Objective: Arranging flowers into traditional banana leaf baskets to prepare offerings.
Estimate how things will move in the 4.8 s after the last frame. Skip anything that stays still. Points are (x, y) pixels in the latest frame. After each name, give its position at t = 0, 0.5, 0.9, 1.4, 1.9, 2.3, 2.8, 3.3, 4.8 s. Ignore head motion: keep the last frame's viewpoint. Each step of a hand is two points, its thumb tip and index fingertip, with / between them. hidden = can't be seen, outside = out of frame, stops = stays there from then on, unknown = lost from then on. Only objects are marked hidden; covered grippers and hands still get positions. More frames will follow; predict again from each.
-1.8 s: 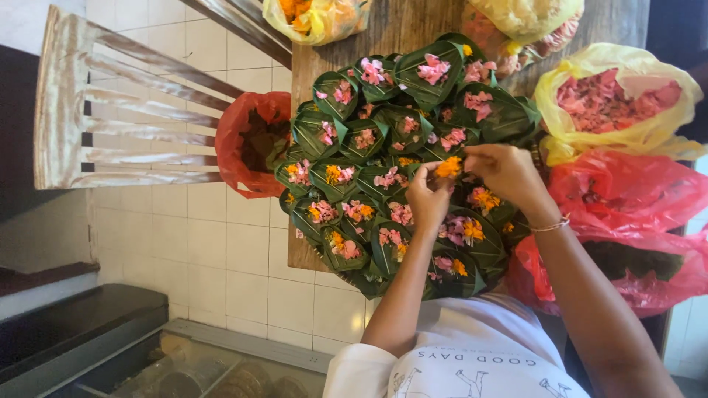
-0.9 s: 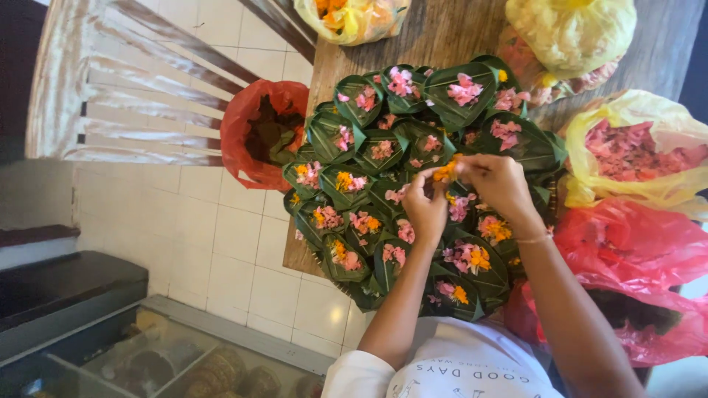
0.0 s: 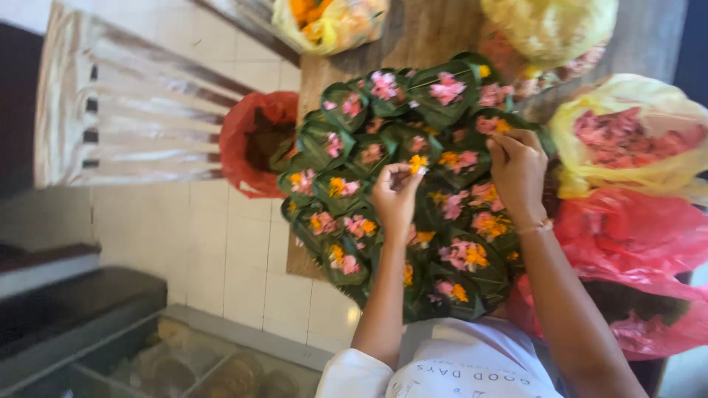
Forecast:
small orange marigold flower: (417, 164) (383, 193) (375, 197) hidden hidden hidden hidden hidden hidden
large orange marigold flower: hidden hidden hidden hidden hidden (311, 10) (319, 89) (323, 143) (327, 119)
left hand: (415, 169)/(406, 168) (386, 199)/(382, 191) (365, 206)/(365, 184) (299, 144)/(305, 133) (304, 35)/(310, 29) (300, 14)/(310, 8) (315, 88)/(324, 80) (315, 146)/(313, 136) (327, 128)/(328, 113)
right hand: (491, 140)/(496, 139) (391, 215)/(389, 204) (366, 218)/(370, 205) (317, 162)/(326, 142) (313, 38)/(321, 32) (312, 16)/(320, 20) (326, 111)/(336, 100) (342, 149)/(343, 146) (352, 111)/(354, 106)

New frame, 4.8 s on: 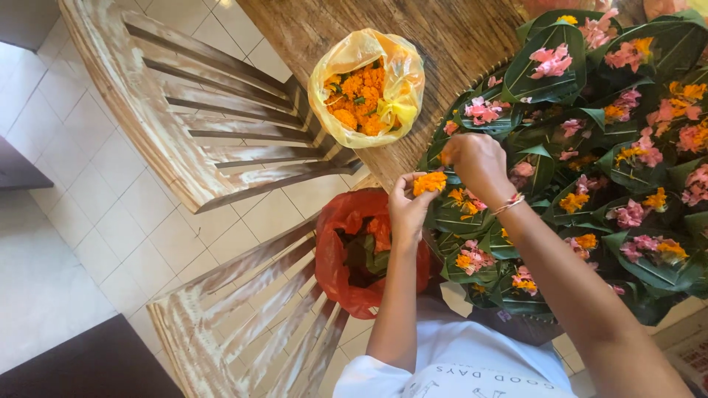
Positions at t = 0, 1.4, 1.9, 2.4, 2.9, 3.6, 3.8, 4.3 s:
large orange marigold flower: (429, 182) (490, 171) (537, 175) (532, 157) (523, 137) (480, 111) (498, 96) (519, 95)
left hand: (437, 190)/(424, 176) (490, 174)/(488, 161) (556, 179)/(546, 166) (544, 163)/(535, 146) (532, 138)/(523, 128) (488, 114)/(477, 106) (502, 104)/(491, 93) (530, 96)/(519, 91)
right hand: (450, 155)/(447, 150) (519, 173)/(513, 171) (555, 177)/(554, 166) (590, 122)/(585, 112) (557, 127)/(557, 112) (509, 90)/(505, 79) (530, 82)/(521, 64) (546, 82)/(545, 73)

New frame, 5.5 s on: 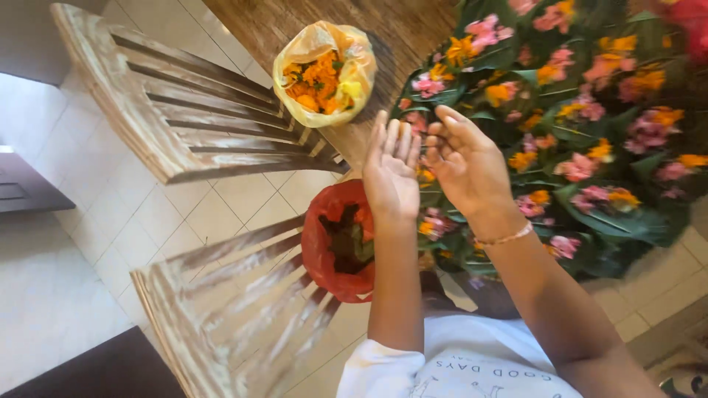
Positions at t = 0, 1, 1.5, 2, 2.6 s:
left hand: (373, 133)/(378, 112) outside (706, 142)/outside outside outside
right hand: (453, 120)/(442, 110) outside outside outside outside

